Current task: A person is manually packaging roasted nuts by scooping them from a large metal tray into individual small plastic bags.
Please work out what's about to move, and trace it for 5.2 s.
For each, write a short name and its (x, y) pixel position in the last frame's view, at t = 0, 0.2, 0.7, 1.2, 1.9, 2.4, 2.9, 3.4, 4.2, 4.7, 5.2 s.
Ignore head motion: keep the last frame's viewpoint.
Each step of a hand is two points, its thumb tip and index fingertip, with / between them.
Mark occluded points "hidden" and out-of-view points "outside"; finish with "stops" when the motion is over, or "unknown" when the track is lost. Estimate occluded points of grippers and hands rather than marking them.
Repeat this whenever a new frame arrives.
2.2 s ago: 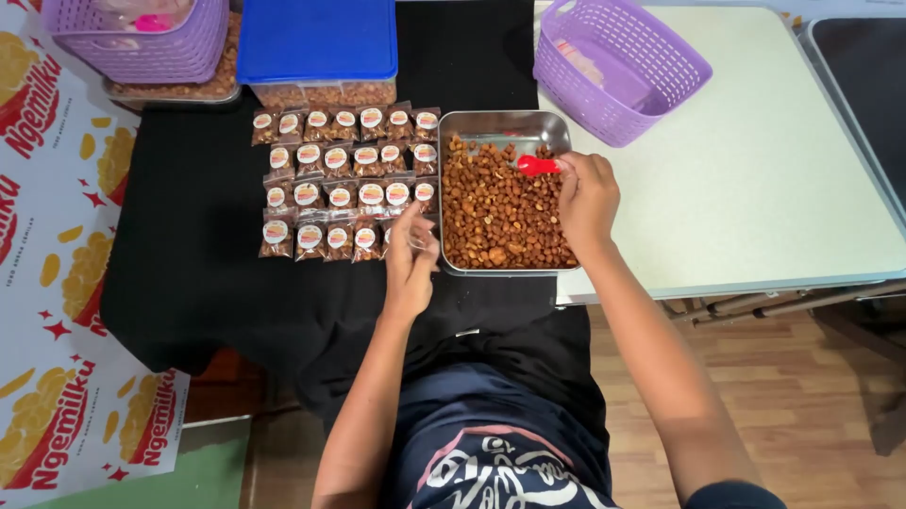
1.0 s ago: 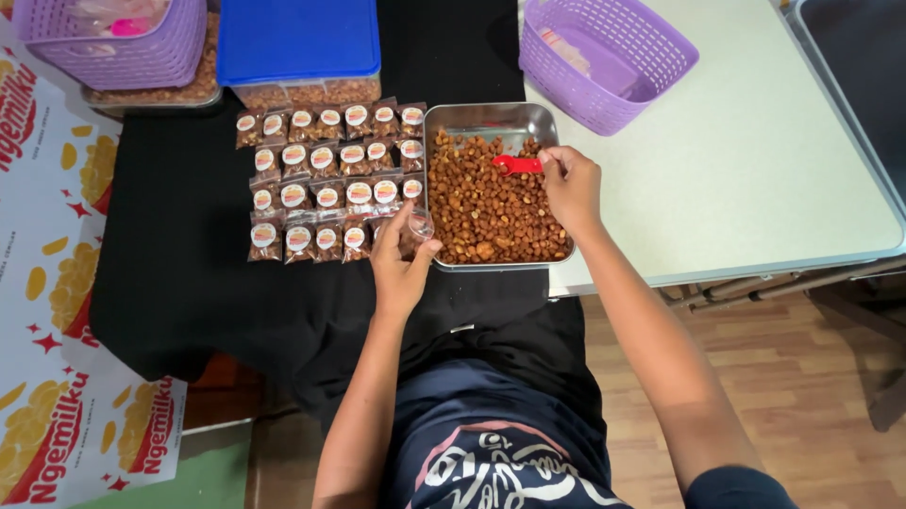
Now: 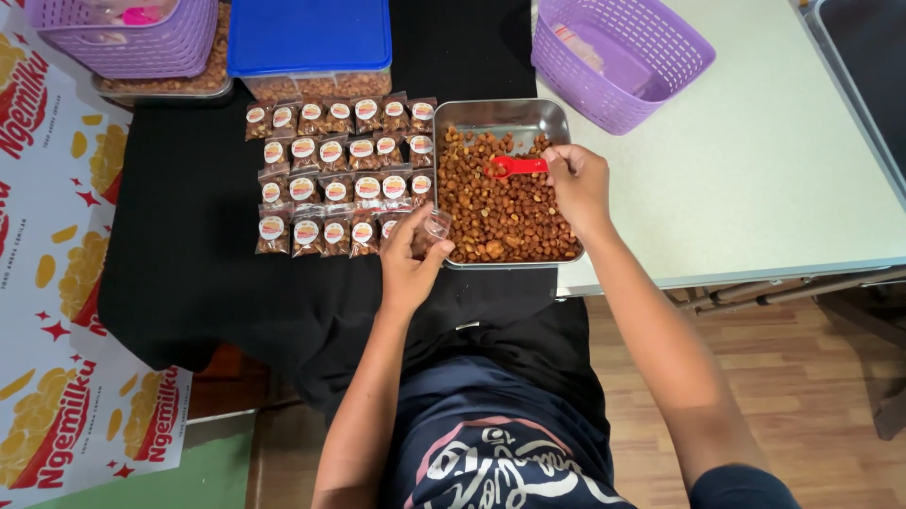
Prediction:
red plastic measuring spoon: (522, 165) (514, 174) (481, 200) (475, 207) (438, 226) (452, 221) (443, 228) (521, 196) (539, 211) (530, 214) (530, 220)
right hand: (551, 153)/(542, 155) (547, 161)/(537, 164) (516, 180)/(507, 183) (501, 186)/(496, 191) (450, 223)/(449, 223) (471, 200)/(468, 201) (458, 210)/(455, 217) (548, 183)/(543, 185) (558, 200)/(558, 202) (551, 203)/(546, 204) (548, 209)/(544, 210)

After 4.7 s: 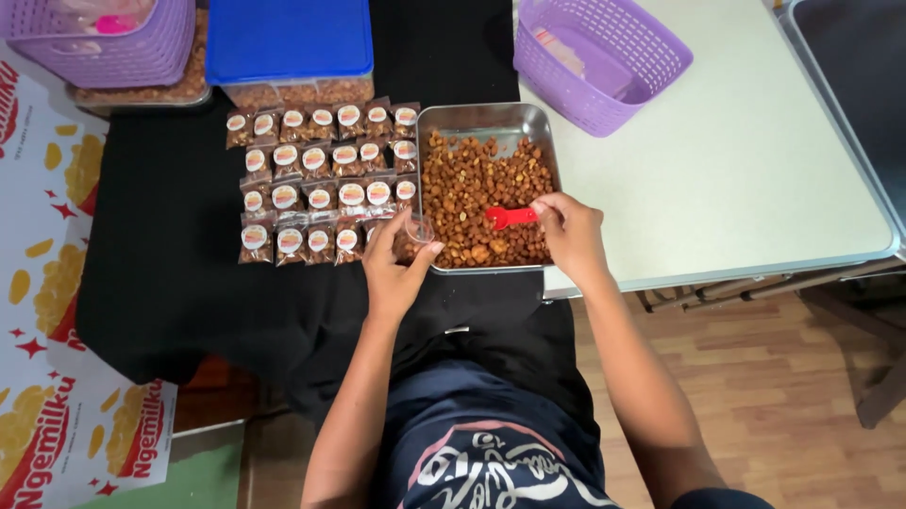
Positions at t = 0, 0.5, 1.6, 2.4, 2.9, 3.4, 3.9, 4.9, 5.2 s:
red plastic measuring spoon: (515, 216) (515, 223) (454, 215) (436, 223) (471, 207) (521, 216) (530, 204) (516, 210) (523, 208)
small clear plastic bag with sticker: (412, 236) (413, 237) (416, 235) (417, 238) (399, 234) (390, 235) (399, 235) (405, 225) (406, 228)
left hand: (441, 244)/(412, 210) (442, 245)/(411, 210) (445, 244)/(414, 209) (444, 244)/(414, 211) (420, 237)/(389, 211) (403, 234)/(375, 209) (417, 235)/(397, 214) (426, 235)/(394, 206) (426, 235)/(397, 206)
right hand: (536, 205)/(531, 207) (533, 211)/(529, 212) (480, 205)/(474, 205) (464, 228)/(455, 226) (509, 212)/(496, 211) (542, 210)/(543, 208) (549, 197)/(549, 202) (538, 201)/(534, 200) (549, 198)/(544, 195)

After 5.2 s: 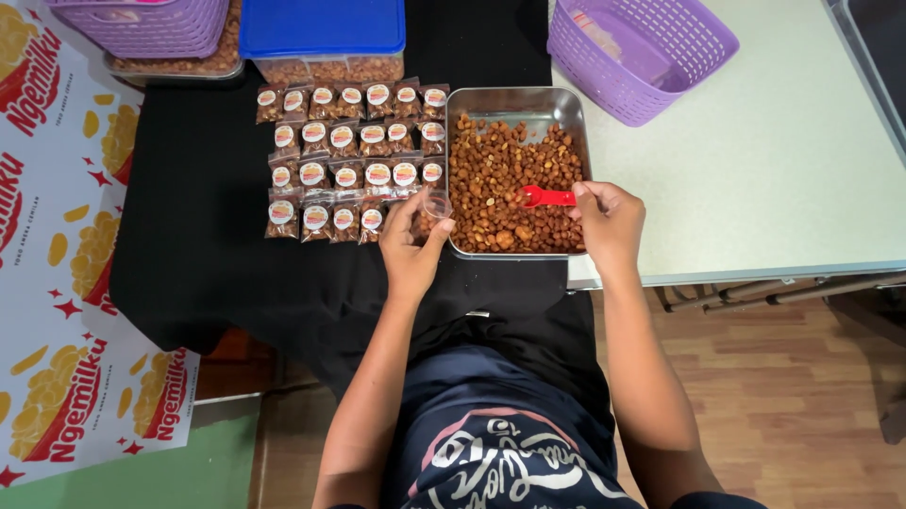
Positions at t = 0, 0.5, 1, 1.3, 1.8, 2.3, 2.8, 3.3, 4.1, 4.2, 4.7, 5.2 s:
red plastic measuring spoon: (551, 198) (530, 192) (478, 196) (465, 202) (461, 206) (529, 197) (540, 206) (543, 205) (540, 203) (543, 203) (519, 196) (455, 200)
right hand: (579, 188)/(574, 185) (561, 181)/(558, 177) (509, 199)/(506, 188) (495, 212)/(486, 204) (495, 218)/(483, 223) (552, 204)/(551, 197) (554, 205)/(557, 203) (565, 201)/(560, 199) (563, 199)/(558, 196) (569, 198)/(564, 195) (554, 191)/(550, 185) (484, 205)/(473, 193)

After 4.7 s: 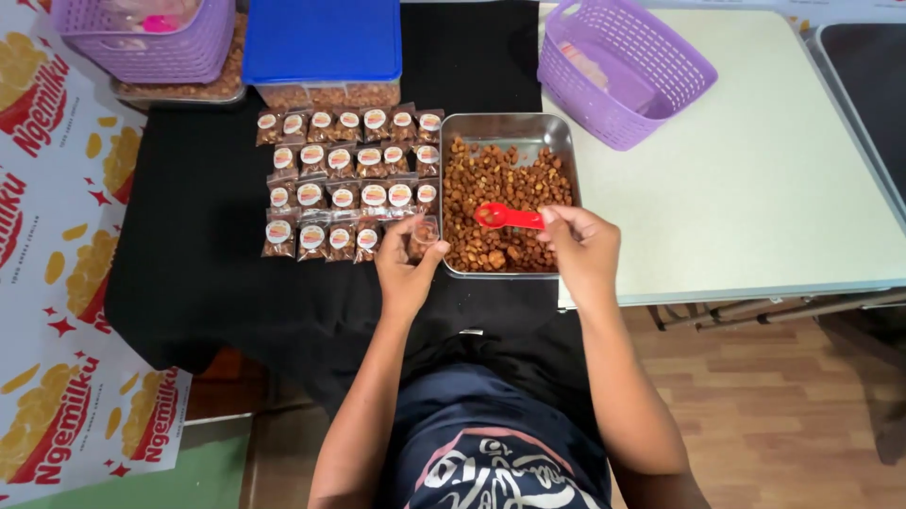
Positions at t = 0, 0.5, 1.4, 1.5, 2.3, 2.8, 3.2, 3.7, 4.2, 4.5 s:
red plastic measuring spoon: (511, 218) (449, 222) (552, 238) (550, 238) (550, 255) (549, 251) stops
small clear plastic bag with sticker: (422, 238) (422, 240) (437, 248) (442, 241) (492, 256) (494, 250) (503, 238) stops
left hand: (443, 244)/(418, 218) (446, 245)/(420, 220) (437, 249)/(425, 212) (449, 246)/(436, 210) (518, 273)/(500, 240) (505, 255)/(505, 232) (506, 244)/(512, 216) (502, 241)/(509, 233) (501, 240)/(507, 240) (508, 252)/(506, 231)
right hand: (546, 213)/(541, 207) (477, 227)/(466, 215) (577, 244)/(578, 250) (573, 245)/(577, 250) (501, 259)/(504, 238) (506, 248)/(507, 234) (512, 235)/(513, 225) (506, 243)/(509, 238) (506, 249)/(508, 245) (510, 242)/(510, 238)

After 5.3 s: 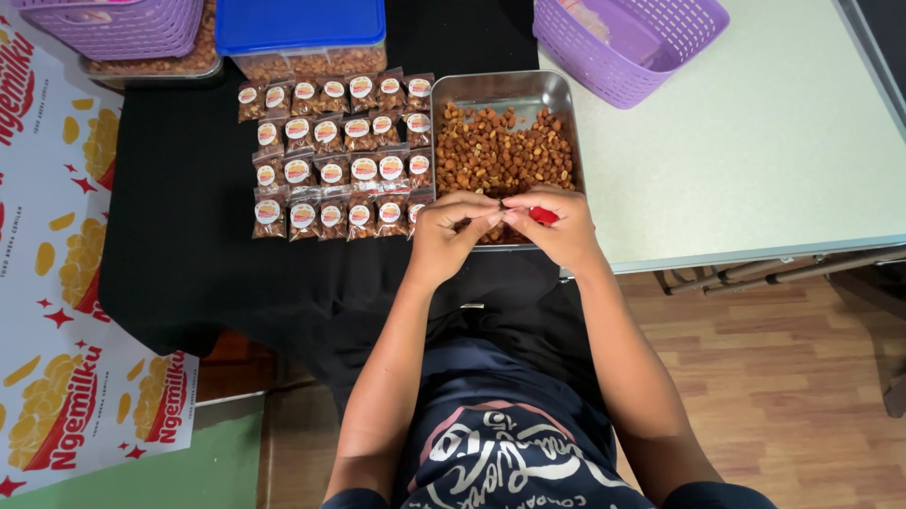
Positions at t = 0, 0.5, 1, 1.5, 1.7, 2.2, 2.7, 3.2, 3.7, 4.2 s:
small clear plastic bag with sticker: (500, 213) (497, 213) (494, 215) (494, 221) (495, 220) (492, 224) (491, 223) (495, 225) (428, 187) (238, 130)
left hand: (498, 216)/(500, 211) (502, 222)/(494, 195) (510, 227)/(499, 196) (508, 234)/(502, 199) (507, 230)/(505, 198) (505, 232)/(509, 202) (507, 231)/(509, 199) (508, 236)/(515, 197) (456, 206)/(438, 164) (261, 123)/(234, 113)

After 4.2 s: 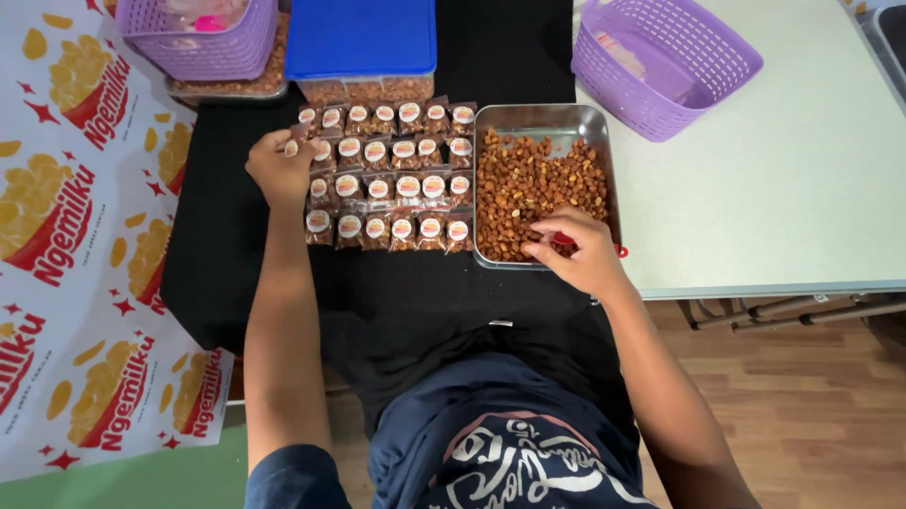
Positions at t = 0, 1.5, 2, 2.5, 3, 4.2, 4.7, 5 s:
red plastic measuring spoon: (569, 240) (599, 240) (597, 199) stops
left hand: (314, 141)/(291, 131) (476, 198)/(473, 202) (470, 200)/(472, 205) (469, 204)/(470, 212) (466, 207)/(469, 218) (523, 228)/(520, 211) (519, 230)/(529, 222) (526, 225)/(528, 221)
right hand: (526, 244)/(531, 230) (530, 238)/(529, 239) (697, 70)/(682, 65) (664, 89)/(671, 83) (668, 98)/(675, 97) (550, 203)/(538, 208) (533, 226)/(532, 225) (535, 225)/(530, 223)

